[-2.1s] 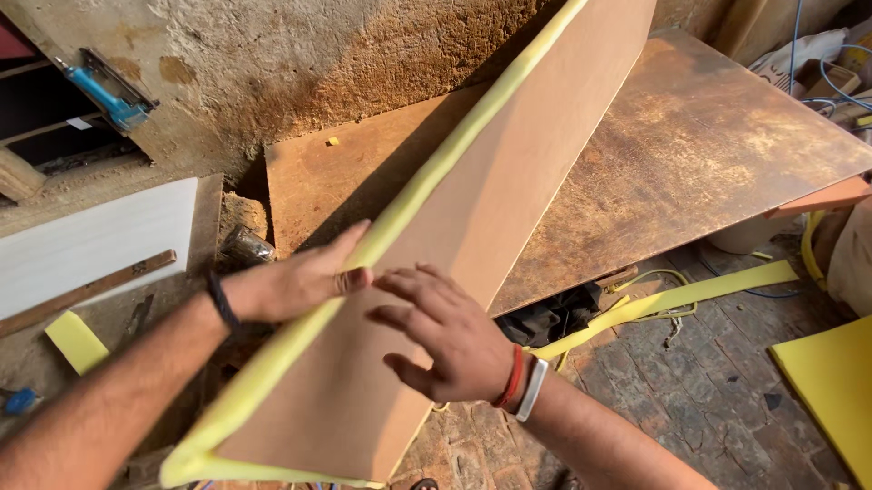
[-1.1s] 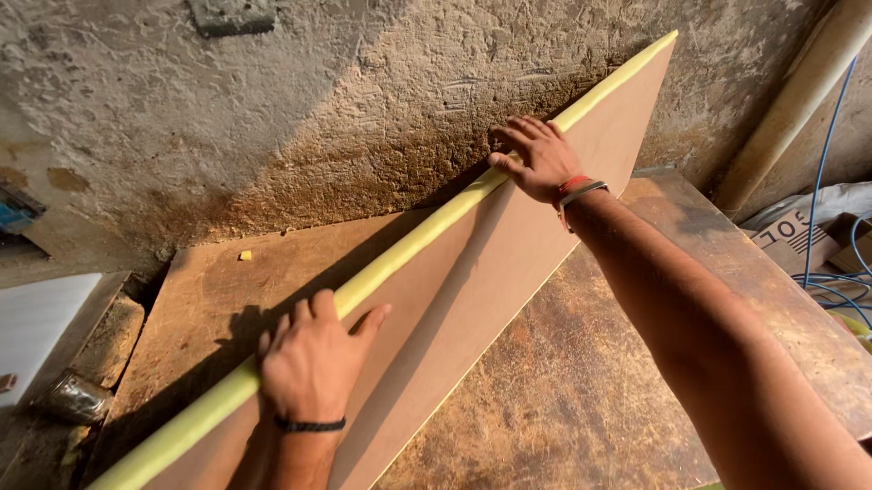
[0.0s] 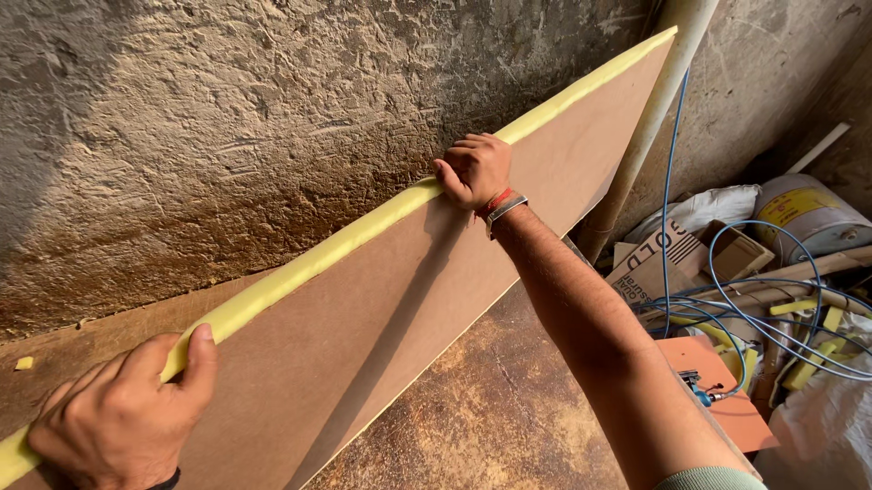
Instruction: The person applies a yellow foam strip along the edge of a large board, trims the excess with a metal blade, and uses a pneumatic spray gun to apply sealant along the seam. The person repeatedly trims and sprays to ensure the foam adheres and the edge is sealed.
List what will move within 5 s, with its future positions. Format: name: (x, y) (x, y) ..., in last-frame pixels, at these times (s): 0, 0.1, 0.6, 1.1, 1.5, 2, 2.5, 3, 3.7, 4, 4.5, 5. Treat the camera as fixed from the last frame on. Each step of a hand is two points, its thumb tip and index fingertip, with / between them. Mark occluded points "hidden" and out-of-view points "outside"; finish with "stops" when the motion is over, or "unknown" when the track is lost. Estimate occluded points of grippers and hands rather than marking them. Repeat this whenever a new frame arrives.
large board with yellow foam edging: (395, 293) (400, 284) (397, 280) (319, 316) outside stops
left hand: (192, 335)/(167, 351) (212, 332)/(187, 343) (249, 308)/(233, 306) (237, 339)/(193, 292) outside outside outside outside outside outside outside outside
right hand: (436, 163)/(448, 172) (443, 161)/(453, 169) (437, 168)/(446, 172) (364, 218)/(361, 196) outside outside outside outside outside outside outside outside

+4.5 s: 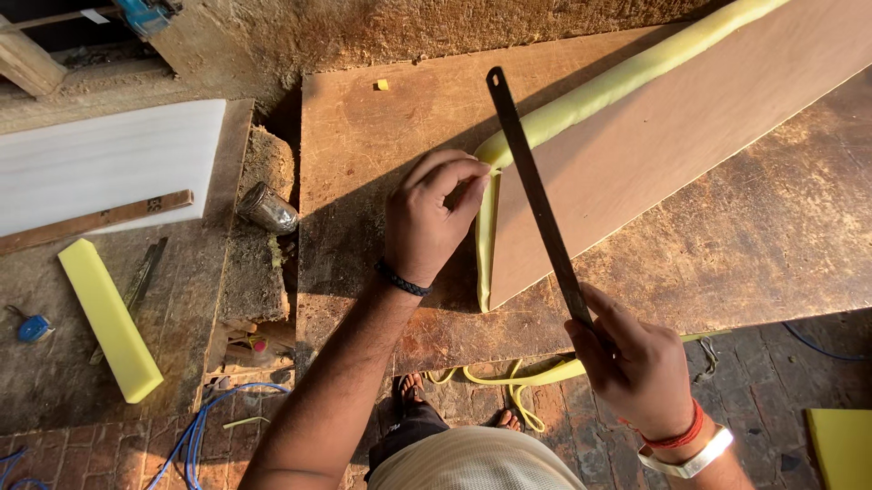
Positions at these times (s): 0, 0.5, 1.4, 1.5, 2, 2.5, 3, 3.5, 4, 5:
long metal blade: (541, 204) (518, 184) (525, 218) (552, 245) (539, 271) (520, 267) (534, 271) (552, 258) (677, 407) (738, 483)
small yellow foam offcut: hidden hidden hidden hidden hidden hidden (500, 192) (498, 185) (500, 168) outside
left hand: (485, 175)/(480, 168) (493, 181)/(487, 175) (482, 173)/(482, 157) (479, 164)/(486, 146) (480, 166)/(484, 158) (505, 177)/(501, 168) (518, 182)/(509, 176) (516, 176)/(508, 171) (509, 162)/(509, 160) (518, 380)/(566, 383)
right hand: (573, 326)/(580, 286) (556, 300)/(561, 264) (568, 334)/(571, 301) (595, 347)/(597, 315) (666, 348)/(658, 321) (605, 361)/(594, 335) (608, 361)/(597, 340) (661, 373)/(650, 352) (669, 404)/(682, 393) outside

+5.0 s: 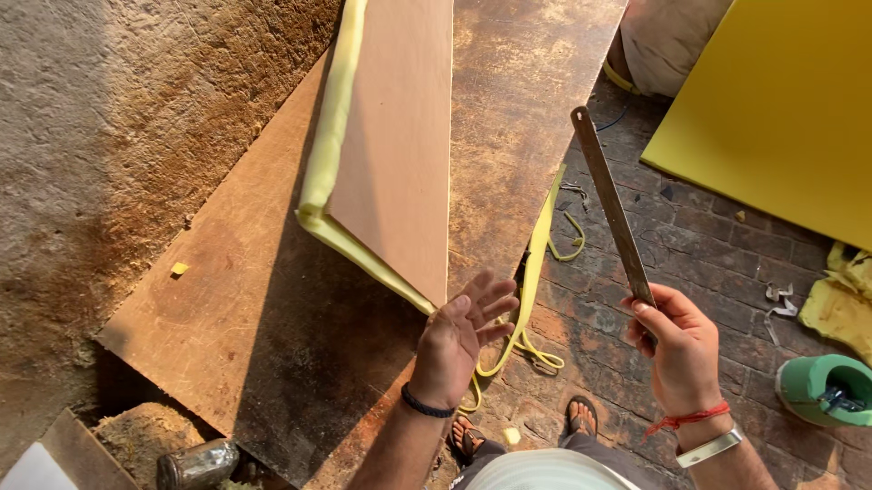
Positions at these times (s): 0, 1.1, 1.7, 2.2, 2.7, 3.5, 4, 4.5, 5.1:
long metal blade: (613, 211) (554, 231) (526, 254) (458, 332) (312, 346) (311, 368) stops
metal pneumatic spray gun: (200, 464) (200, 464) (200, 464) (200, 464) (200, 464) (202, 452) (203, 472) (520, 234) (418, 116)
left hand: (466, 301)/(493, 271) (371, 295)/(338, 266) (358, 219)/(342, 172) (327, 284)/(309, 254) outside (221, 445)/(163, 445) outside/(57, 436) (339, 250)/(307, 205) (322, 146)/(327, 160)
right hand: (642, 304)/(634, 290) (600, 285)/(583, 280) (566, 324)/(555, 315) (530, 379)/(525, 378) (381, 356)/(375, 343) (410, 474)/(417, 458) outside/(303, 441) (503, 342)/(493, 294) (432, 211)/(425, 165)

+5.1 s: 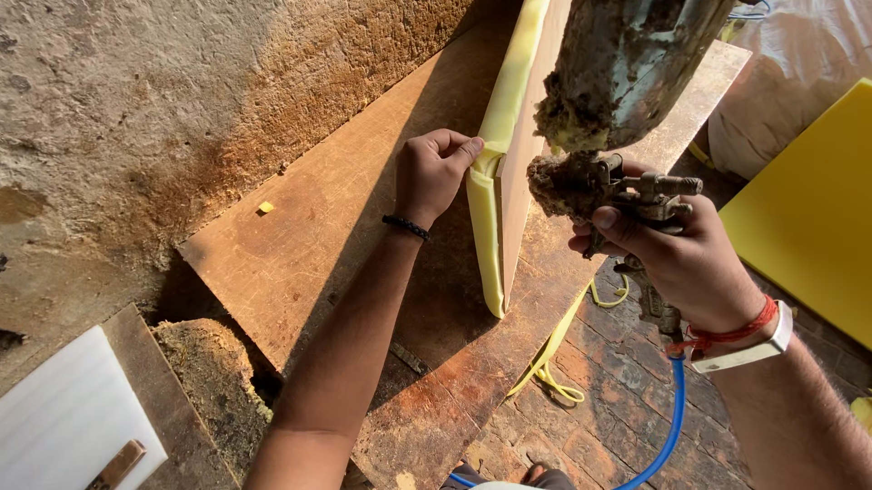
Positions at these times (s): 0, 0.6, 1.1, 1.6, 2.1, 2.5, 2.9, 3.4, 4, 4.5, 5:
metal pneumatic spray gun: (613, 129) (597, 114) (593, 114) (604, 107) (615, 141) (625, 156) (628, 157) (634, 168) (644, 184) (618, 166) (628, 164)
left hand: (478, 137)/(474, 150) (465, 137)/(462, 151) (468, 138)/(465, 150) (472, 139)/(468, 151) (521, 199)/(480, 144) (500, 199)/(489, 155) (507, 199)/(480, 148) (496, 184)/(485, 145) (472, 201)/(463, 208) (491, 210)/(468, 184) (508, 206)/(517, 178)
right hand: (606, 213)/(596, 173) (602, 186)/(586, 159) (601, 183)/(588, 167) (612, 179)/(600, 165) (587, 214)/(581, 181) (597, 222)/(589, 193) (597, 225)/(587, 197) (602, 236)/(591, 210) (601, 262)/(591, 235) (580, 245)/(578, 217) (595, 245)/(590, 219)

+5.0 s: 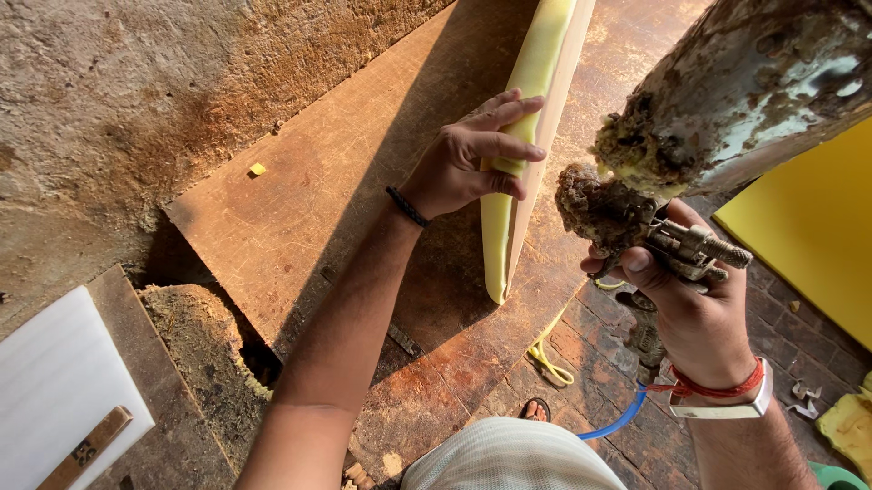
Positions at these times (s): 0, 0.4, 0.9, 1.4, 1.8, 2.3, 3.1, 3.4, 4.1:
metal pneumatic spray gun: (681, 157) (674, 156) (669, 143) (661, 152) (668, 164) (704, 171) (714, 202) (729, 222) (728, 229)
left hand: (524, 190)/(538, 158) (535, 205)/(526, 127) (517, 204)/(492, 129) (527, 208)/(509, 158) (528, 209)/(511, 159) (526, 210)/(509, 159) (524, 209)/(541, 144) (540, 210)/(554, 174) (542, 181)/(550, 169)
right hand: (629, 250)/(623, 217) (626, 251)/(618, 207) (628, 244)/(623, 195) (613, 253)/(619, 216) (625, 265)/(631, 219) (645, 274)/(661, 221) (655, 304)/(659, 285) (666, 310)/(679, 276) (664, 313)/(670, 269)

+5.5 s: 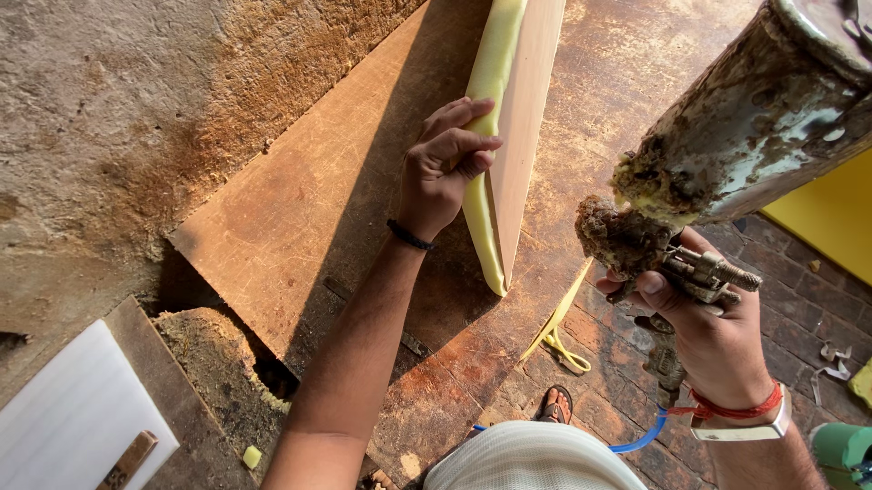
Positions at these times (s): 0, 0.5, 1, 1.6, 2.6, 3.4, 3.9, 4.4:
long metal blade: (347, 297) (347, 297) (347, 297) (347, 297) (385, 303) (416, 349) (482, 373) (576, 286)
metal pneumatic spray gun: (695, 184) (681, 175) (654, 172) (419, 239) (269, 349) (256, 372) stops
left hand: (496, 156)/(502, 141) (418, 155)/(447, 126) (446, 166)/(422, 120) (436, 379)/(419, 348) (321, 388)/(308, 380) outside unknown
right hand: (646, 274)/(635, 232) (639, 262)/(627, 223) (627, 247)/(615, 216) (419, 332)/(421, 289) (426, 342)/(429, 323) (459, 407)/(460, 397) (527, 429)/(527, 420) (624, 362)/(622, 353)

